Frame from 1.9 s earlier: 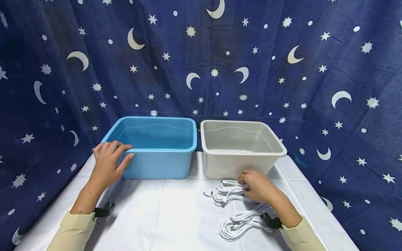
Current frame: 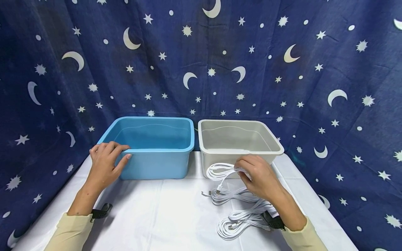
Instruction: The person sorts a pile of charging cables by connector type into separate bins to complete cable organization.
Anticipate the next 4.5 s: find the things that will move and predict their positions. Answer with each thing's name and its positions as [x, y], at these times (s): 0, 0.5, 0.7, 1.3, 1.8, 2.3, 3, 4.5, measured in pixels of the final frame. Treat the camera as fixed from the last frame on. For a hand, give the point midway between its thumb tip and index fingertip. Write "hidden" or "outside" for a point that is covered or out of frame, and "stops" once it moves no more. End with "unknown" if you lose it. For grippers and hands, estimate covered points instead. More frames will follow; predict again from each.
coiled white charging cable: [234, 169] [234, 162] [234, 160] [238, 151] [242, 143] [239, 145] hidden hidden
right hand: [240, 171] [241, 164] [241, 161] [245, 153] [248, 146] [245, 147] [246, 151] [233, 182]

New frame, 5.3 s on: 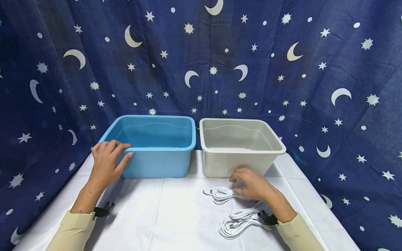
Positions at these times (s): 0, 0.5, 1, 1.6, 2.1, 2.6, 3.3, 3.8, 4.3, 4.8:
coiled white charging cable: [235, 194] [235, 194] [235, 194] [235, 194] [235, 194] [235, 193] [235, 191] [236, 186] [236, 182] [237, 178]
right hand: [235, 188] [234, 193] [235, 197] [235, 197] [237, 196] [236, 195] [235, 193] [237, 188] [238, 184] [240, 180]

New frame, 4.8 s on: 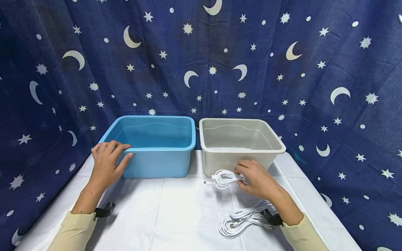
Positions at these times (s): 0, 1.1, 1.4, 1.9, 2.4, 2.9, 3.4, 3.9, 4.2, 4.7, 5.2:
coiled white charging cable: [237, 177] [237, 169] [237, 168] [238, 164] [239, 163] [240, 158] [244, 148] [246, 145] [246, 144] hidden hidden
right hand: [239, 179] [239, 171] [239, 169] [240, 164] [240, 163] [243, 157] [246, 148] [247, 144] [248, 144] [247, 148] [247, 154]

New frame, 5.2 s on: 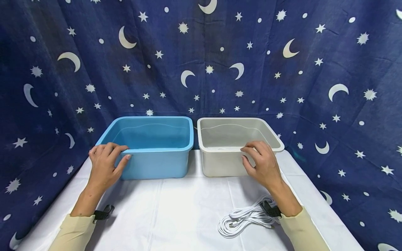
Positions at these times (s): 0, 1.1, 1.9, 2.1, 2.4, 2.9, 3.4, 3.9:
right hand: [245, 153] [240, 174] [237, 197] [239, 199] [242, 205] [242, 205] [244, 211] [250, 214]

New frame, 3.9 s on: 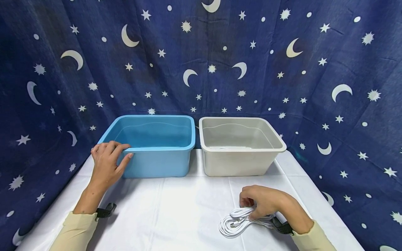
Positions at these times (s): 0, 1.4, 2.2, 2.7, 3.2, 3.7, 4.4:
coiled white charging cable: [249, 211] [247, 201] [245, 183] [244, 172] [246, 165] [248, 158] [245, 148]
right hand: [251, 214] [253, 203] [249, 184] [250, 173] [251, 166] [253, 159] [249, 150]

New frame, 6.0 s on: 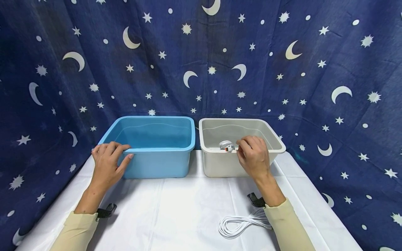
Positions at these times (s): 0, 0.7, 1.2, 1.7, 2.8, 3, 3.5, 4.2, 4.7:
right hand: [242, 145] [243, 149] [240, 157] [239, 163] [239, 182] [237, 186] [239, 206] [245, 219] [247, 224]

